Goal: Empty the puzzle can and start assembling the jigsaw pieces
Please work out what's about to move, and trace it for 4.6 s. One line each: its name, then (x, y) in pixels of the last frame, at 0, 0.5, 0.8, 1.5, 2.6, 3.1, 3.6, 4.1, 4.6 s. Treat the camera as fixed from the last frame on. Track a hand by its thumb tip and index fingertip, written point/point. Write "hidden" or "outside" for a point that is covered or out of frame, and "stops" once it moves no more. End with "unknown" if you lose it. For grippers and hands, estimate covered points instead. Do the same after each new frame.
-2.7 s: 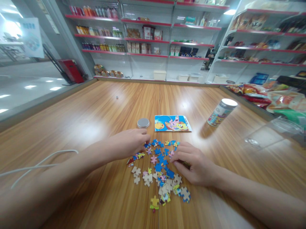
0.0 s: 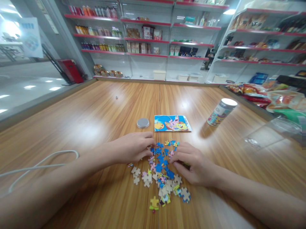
pile of jigsaw pieces: (160, 167) (160, 167) (160, 167) (159, 167) (160, 167) (160, 167) (167, 169) stops
left hand: (152, 152)/(155, 150) (152, 152)/(152, 154) (153, 145)/(157, 147) (147, 151)/(145, 150) (151, 146)/(147, 150) (152, 146)/(149, 148) (161, 191)/(168, 175) (162, 187)/(166, 181) (162, 176)/(167, 176)
right hand: (176, 163)/(173, 165) (176, 164)/(172, 166) (175, 163)/(171, 166) (176, 164)/(171, 166) (177, 166)/(171, 168) (182, 184)/(179, 179) (177, 168)/(180, 168) (175, 180)/(173, 179) (177, 189)/(169, 186)

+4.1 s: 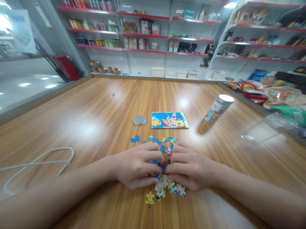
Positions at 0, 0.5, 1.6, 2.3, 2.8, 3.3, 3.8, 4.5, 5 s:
left hand: (158, 182)/(162, 177) (158, 172)/(163, 171) (159, 172)/(160, 171) (157, 169)/(160, 172) (155, 167)/(162, 170) (160, 177)/(160, 170) (159, 178)/(156, 170) (160, 173)/(157, 172) (157, 172)/(162, 176)
right hand: (171, 175)/(169, 174) (173, 184)/(165, 181) (170, 181)/(164, 179) (167, 178)/(170, 180) (168, 176)/(166, 175) (168, 170)/(170, 172) (169, 165)/(173, 169) (168, 189)/(165, 186) (174, 184)/(169, 182)

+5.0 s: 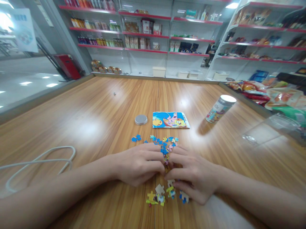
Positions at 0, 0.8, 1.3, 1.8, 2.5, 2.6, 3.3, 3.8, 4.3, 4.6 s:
blue jigsaw piece with plain back: (184, 197) (184, 197) (178, 190) (175, 188) (172, 189) (172, 189) (173, 189) (173, 189) hidden hidden
yellow and white patterned jigsaw piece: (161, 200) (161, 200) (161, 200) (161, 200) (163, 199) (163, 198) (166, 205) stops
left hand: (159, 171)/(164, 176) (161, 197)/(161, 192) (158, 188)/(159, 188) (159, 192)/(158, 187) (159, 199)/(158, 189) (159, 198)/(159, 189) (158, 174)/(159, 177) (154, 152)/(161, 153) (153, 144)/(161, 143) (147, 141)/(155, 141)
right hand: (175, 183)/(170, 181) (171, 172)/(172, 176) (178, 196)/(180, 187) (177, 193)/(179, 185) (176, 197)/(177, 186) (175, 194)/(178, 186) (178, 143)/(177, 145) (178, 153)/(173, 150) outside/(148, 206) (160, 225)/(169, 213)

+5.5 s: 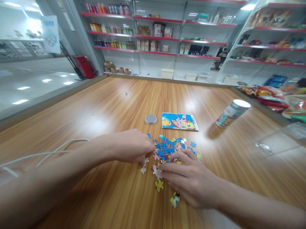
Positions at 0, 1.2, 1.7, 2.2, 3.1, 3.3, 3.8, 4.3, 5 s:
left hand: (143, 161)/(148, 158) (152, 159)/(152, 160) (143, 172)/(148, 165) (147, 172)/(154, 166) (155, 165)/(154, 167) (161, 167)/(162, 162) (161, 164)/(161, 162) (158, 153)/(163, 151) (171, 177)/(174, 142)
right hand: (171, 181)/(158, 175) (172, 176)/(166, 178) (172, 178)/(162, 176) (168, 183)/(169, 180) (168, 186)/(167, 177) (168, 187)/(167, 178) (171, 168)/(172, 167) (171, 169)/(172, 166) (178, 160)/(177, 141)

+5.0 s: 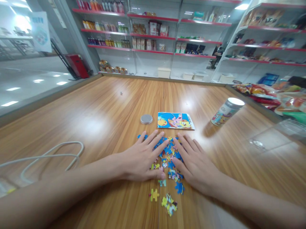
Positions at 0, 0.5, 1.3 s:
left hand: (166, 178)/(170, 142) (163, 154)/(165, 137) (166, 165)/(168, 140)

